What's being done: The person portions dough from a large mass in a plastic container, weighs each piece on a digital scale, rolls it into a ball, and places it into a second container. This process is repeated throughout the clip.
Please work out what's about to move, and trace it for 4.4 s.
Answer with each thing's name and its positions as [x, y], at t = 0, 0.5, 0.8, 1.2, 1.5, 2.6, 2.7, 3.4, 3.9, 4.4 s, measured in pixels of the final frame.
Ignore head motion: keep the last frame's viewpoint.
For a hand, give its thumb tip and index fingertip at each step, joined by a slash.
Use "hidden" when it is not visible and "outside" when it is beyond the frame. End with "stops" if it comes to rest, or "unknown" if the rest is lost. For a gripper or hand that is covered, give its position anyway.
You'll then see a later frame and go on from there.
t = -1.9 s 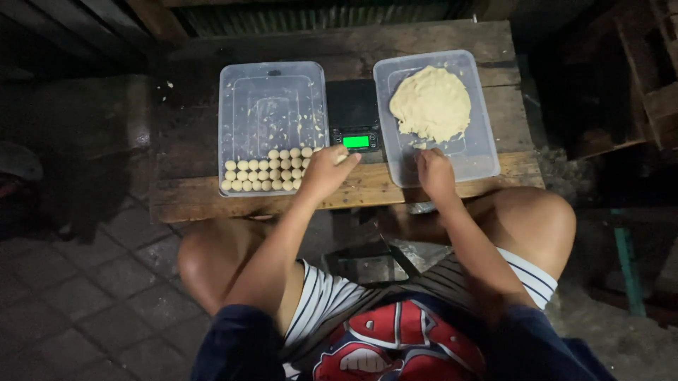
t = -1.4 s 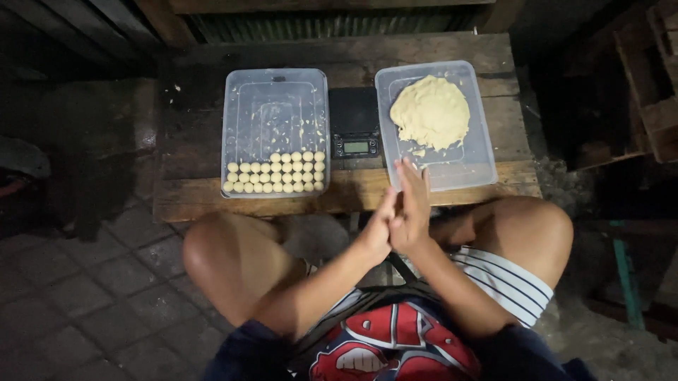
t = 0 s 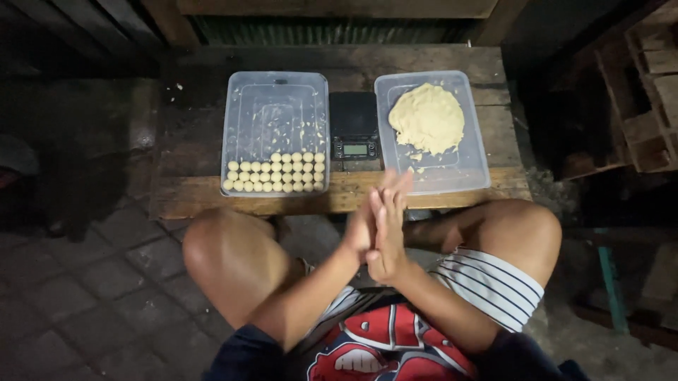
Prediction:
small dough ball: hidden hidden hidden hidden hidden [373, 213] [363, 211] [352, 196] hidden hidden
left hand: [377, 175]/[401, 167] [405, 207]/[416, 191] [403, 221]/[409, 195] [405, 203]/[417, 185] [404, 212]/[415, 192] [359, 192]/[376, 201] [356, 192]/[366, 199] [343, 175]/[359, 191] [302, 156]/[298, 152] [267, 148]/[264, 152]
right hand: [376, 247]/[389, 193] [406, 231]/[425, 183] [402, 227]/[421, 182] [400, 235]/[420, 188] [403, 234]/[423, 187] [431, 230]/[459, 177] [442, 217]/[462, 175] [407, 208]/[409, 191] [400, 208]/[399, 193] [405, 207]/[403, 194]

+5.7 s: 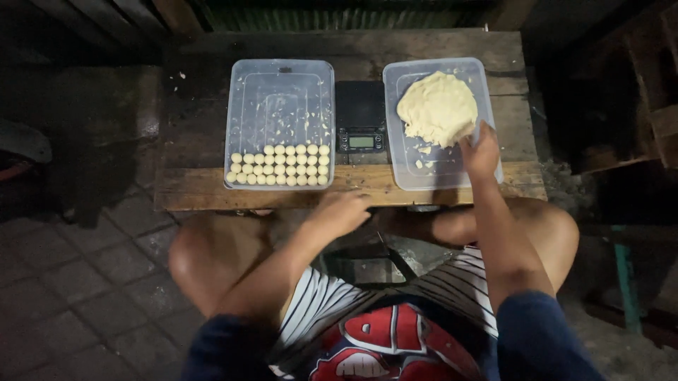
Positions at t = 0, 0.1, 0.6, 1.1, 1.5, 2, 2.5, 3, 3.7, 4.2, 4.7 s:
small piece of dough: hidden hidden hidden hidden [460, 132] [467, 137] [425, 167] [392, 169] [368, 128] [362, 128] [357, 100]
left hand: [368, 217]/[370, 206] [385, 213]/[388, 197] [398, 202]/[407, 180] [399, 203]/[409, 183] [400, 204]/[410, 183] [399, 204]/[410, 183] [413, 172]/[408, 166] [396, 175]/[392, 173] [350, 113]/[345, 101] [340, 182]/[338, 160] [328, 170]/[321, 147]
right hand: [465, 135]/[480, 122] [466, 130]/[477, 117] [462, 124]/[471, 119] [463, 135]/[463, 131] [456, 139]/[469, 125] [457, 143]/[463, 143] [417, 172]/[424, 174] [413, 188]/[415, 176] [403, 191]/[404, 180] [363, 134]/[366, 124] [360, 108]/[368, 98]

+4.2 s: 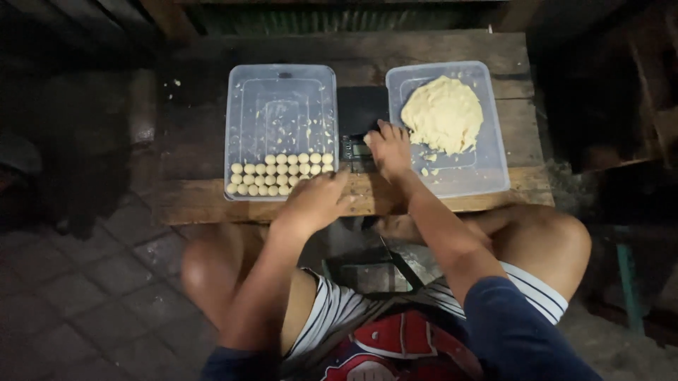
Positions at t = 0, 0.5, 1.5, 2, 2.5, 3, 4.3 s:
small piece of dough: [368, 139] [363, 109] stops
tiny dough scrap: [425, 171] [425, 171] [425, 171] [420, 166] [415, 160] [410, 155] hidden
left hand: [350, 200]/[347, 175] [335, 184]/[327, 160] [335, 186]/[331, 166] [333, 186]/[330, 168] [333, 191]/[329, 171] [330, 195]/[329, 178] [338, 197]/[335, 190]
right hand: [369, 143]/[371, 133] [365, 117]/[373, 106] [398, 205]/[401, 192] [423, 180]/[429, 170] [432, 179]/[430, 175] [410, 157]/[415, 157] [378, 171]/[381, 159]

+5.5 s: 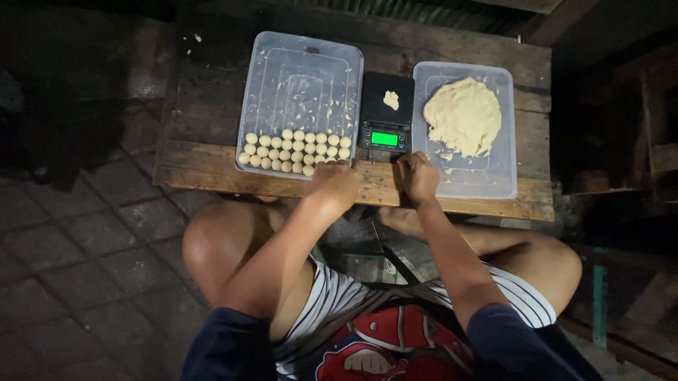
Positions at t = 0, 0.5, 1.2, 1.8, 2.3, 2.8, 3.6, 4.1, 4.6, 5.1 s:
left hand: [354, 190]/[352, 183] [355, 185]/[351, 181] [390, 182]/[375, 165] [407, 187]/[411, 191] [436, 198]/[428, 193] [423, 205]/[432, 206] [412, 181]/[433, 179] [385, 187]/[408, 171] [383, 261]/[395, 192] [425, 195]/[430, 198]
right hand: [397, 162]/[399, 161] [413, 121]/[420, 128] [398, 106]/[400, 106] [409, 218]/[416, 189] [426, 235]/[442, 173] [410, 250]/[432, 183] [407, 233]/[428, 174] [385, 242]/[397, 180] [390, 242]/[405, 183] [413, 226]/[432, 169]

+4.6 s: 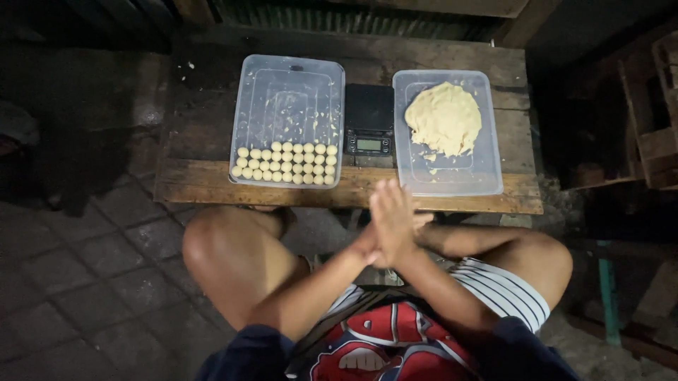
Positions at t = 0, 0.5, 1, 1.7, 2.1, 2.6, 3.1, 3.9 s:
left hand: [363, 259]/[370, 193] [400, 194]/[405, 197] [388, 174]/[404, 172] [388, 186]/[395, 160] [387, 177]/[402, 181] [366, 245]/[374, 190] [382, 181]/[396, 177] [308, 165]/[307, 159]
right hand: [369, 241]/[378, 184] [390, 224]/[404, 170] [380, 239]/[391, 185] [381, 226]/[396, 173] [369, 244]/[383, 178] [368, 231]/[384, 173] [369, 209]/[387, 162] [444, 224]/[445, 205]

